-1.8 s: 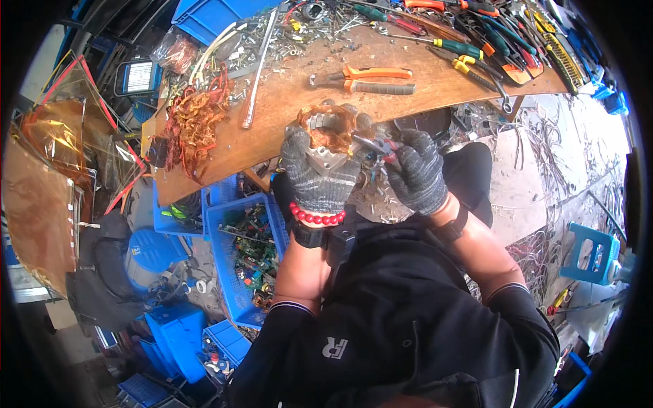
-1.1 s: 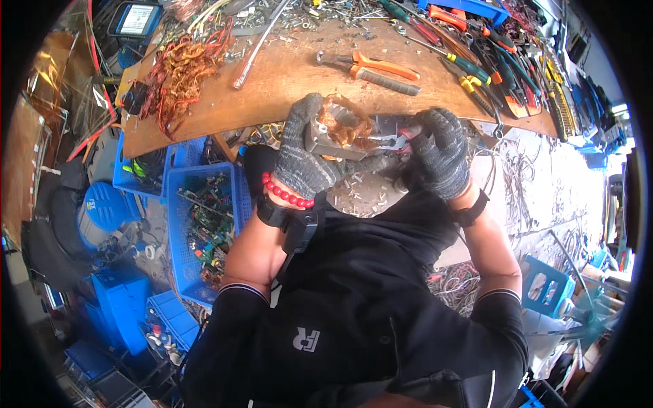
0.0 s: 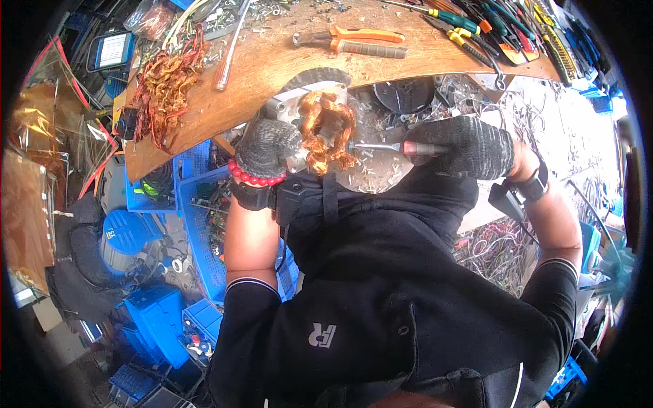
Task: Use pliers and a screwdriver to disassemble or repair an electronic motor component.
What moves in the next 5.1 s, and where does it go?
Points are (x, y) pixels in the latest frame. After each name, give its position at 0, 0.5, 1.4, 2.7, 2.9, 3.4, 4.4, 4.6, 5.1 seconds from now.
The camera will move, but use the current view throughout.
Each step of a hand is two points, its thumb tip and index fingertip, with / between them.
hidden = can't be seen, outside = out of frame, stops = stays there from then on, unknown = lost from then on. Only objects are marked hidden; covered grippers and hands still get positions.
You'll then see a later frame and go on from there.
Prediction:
motor stator with copper windings: (322, 128) (340, 137) (357, 150) (305, 98) (291, 102) (294, 119) (300, 124) (307, 116) (293, 140)
red-handled needle-nose pliers: (406, 148) (403, 171) (408, 183) (369, 151) (368, 146) (375, 153) (379, 160) (376, 144) (385, 150)
left hand: (266, 97)/(316, 81) (300, 111)/(341, 90) (330, 128)/(358, 114) (280, 98)/(277, 70) (286, 111)/(270, 74) (289, 142)/(279, 89) (284, 144)/(288, 101) (290, 133)/(278, 89) (300, 146)/(296, 94)
right hand: (436, 166)/(408, 143) (438, 186)/(412, 179) (439, 194)/(432, 194) (376, 181)/(368, 157) (372, 178)/(362, 150) (388, 176)/(368, 144) (370, 181)/(372, 161) (372, 157)/(381, 144) (383, 165)/(376, 133)

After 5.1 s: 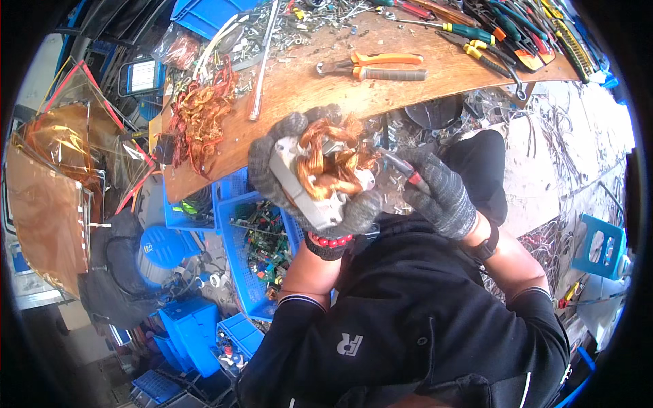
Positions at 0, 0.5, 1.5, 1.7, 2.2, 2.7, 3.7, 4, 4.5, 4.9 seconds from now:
motor stator with copper windings: (322, 171) (325, 184) (349, 191) (355, 171) (356, 173) (355, 172) (353, 179) (352, 173) (357, 173) (355, 182)
red-handled needle-nose pliers: (411, 174) (403, 192) (411, 175) (405, 162) (395, 177) (404, 161) (397, 173) (407, 159) (394, 171) (397, 186)
left hand: (328, 178)/(322, 127) (292, 174)/(305, 131) (337, 181)/(352, 154) (336, 177)/(351, 147) (378, 195)/(337, 136) (364, 191)/(337, 137) (323, 168)/(342, 147) (331, 169)/(339, 143) (366, 175)/(361, 149) (323, 176)/(348, 156)
right hand: (410, 188)/(401, 158) (403, 202)/(391, 175) (414, 186)/(419, 169) (421, 181)/(420, 164) (404, 193)/(409, 178) (419, 182)/(421, 164) (412, 199)/(408, 182) (431, 182)/(415, 156) (410, 192)/(399, 168) (404, 208)/(400, 199)

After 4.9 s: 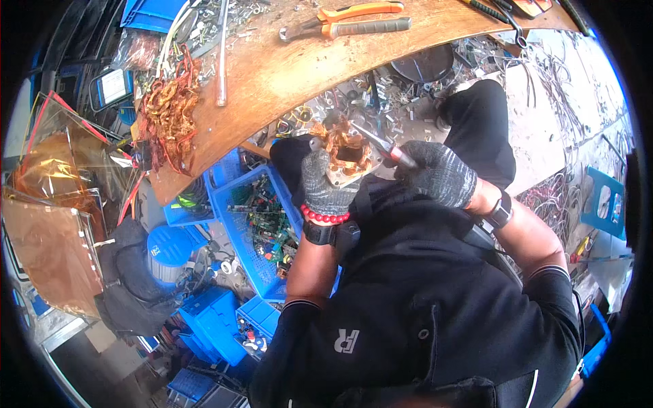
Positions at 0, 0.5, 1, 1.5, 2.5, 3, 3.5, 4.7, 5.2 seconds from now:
red-handled needle-nose pliers: (393, 152) (394, 141) (390, 138) (392, 141) (409, 137) (393, 148) (388, 152) (410, 126) (405, 126)
left hand: (308, 152)/(333, 125) (343, 155)/(353, 132) (349, 154)/(344, 128) (359, 156)/(340, 118) (347, 153)/(335, 117) (394, 168)/(322, 117) (390, 163)/(327, 119) (306, 150)/(330, 128) (300, 147)/(335, 124)
right hand: (404, 176)/(397, 167) (424, 172)/(398, 138) (421, 173)/(403, 139) (399, 166)/(399, 156) (432, 160)/(426, 129) (413, 181)/(402, 151) (407, 182)/(405, 166) (430, 147)/(426, 116) (424, 146)/(420, 121)

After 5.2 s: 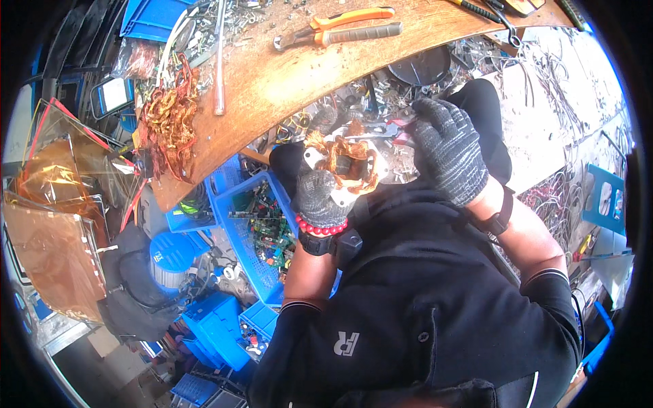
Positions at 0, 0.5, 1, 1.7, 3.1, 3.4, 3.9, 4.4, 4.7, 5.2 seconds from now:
motor stator with copper windings: (346, 163) (349, 160) (349, 164) (369, 140) (304, 78) (302, 80) (299, 72) (306, 65) (285, 65) (274, 66)
red-handled needle-nose pliers: (396, 132) (400, 141) (419, 119) (388, 99) outside stops
green and yellow screwdriver: hidden hidden hidden hidden outside outside outside outside outside (362, 28)
left hand: (297, 154)/(330, 131) (330, 154)/(332, 115) (300, 150)/(335, 131) (415, 190)/(308, 93) (315, 98)/(283, 57) (310, 94)/(281, 55) (310, 97)/(277, 48) (329, 92)/(279, 38) (314, 80)/(275, 44) (299, 81)/(265, 48)
right hand: (419, 150)/(414, 125) (412, 154)/(413, 136) (417, 144)/(416, 129) (386, 132)/(368, 121) outside outside outside outside outside (387, 45)/(372, 28)

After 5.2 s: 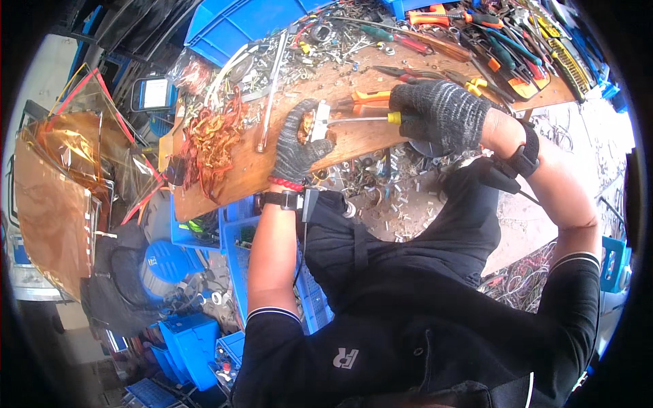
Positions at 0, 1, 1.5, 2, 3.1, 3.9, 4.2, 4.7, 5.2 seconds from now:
motor stator with copper windings: (314, 122) (317, 126) (308, 127) (320, 128) (348, 126) (324, 128) (319, 131) (313, 129) (336, 132)
green and yellow screwdriver: (394, 118) (362, 121) (351, 140) (363, 143) (345, 139) (346, 153) (352, 155) (356, 152) (360, 149)
left hand: (332, 140)/(311, 104) (336, 142)/(313, 105) (322, 141)/(304, 108) (339, 145)/(315, 110) (355, 157)/(349, 110) (339, 142)/(323, 106) (331, 143)/(315, 109) (328, 147)/(307, 109) (349, 156)/(328, 105)
right hand: (408, 127)/(400, 111) (379, 133)/(384, 122) (362, 158)/(362, 142) (377, 158)/(376, 139) (395, 136)/(401, 125) (369, 167)/(374, 151) (362, 173)/(366, 156) unknown

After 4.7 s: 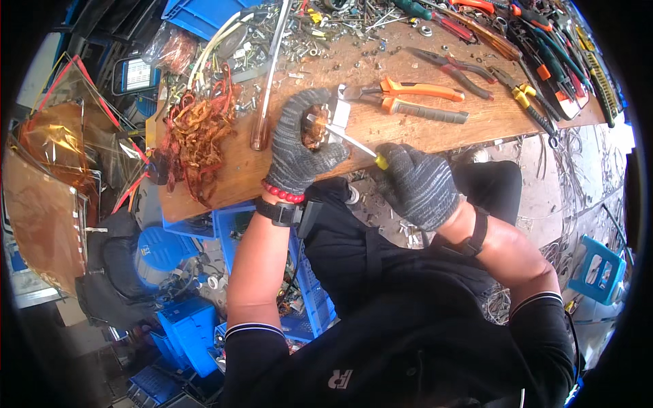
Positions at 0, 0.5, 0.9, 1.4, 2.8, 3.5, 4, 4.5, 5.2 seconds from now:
motor stator with copper windings: (326, 122) (355, 126) (355, 125) (345, 123) (341, 131) (338, 131) (345, 133) (359, 139) (347, 134)
green and yellow screwdriver: (392, 162) (394, 157) (415, 165) (431, 171) (421, 138) (412, 179) (411, 120) (425, 152) (412, 181)
left hand: (345, 147)/(318, 96) (368, 156)/(346, 92) (368, 153)/(349, 94) (361, 148)/(339, 97) (359, 158)/(338, 103) (354, 153)/(336, 104) (360, 153)/(342, 103) (376, 164)/(356, 114) (367, 158)/(341, 106)

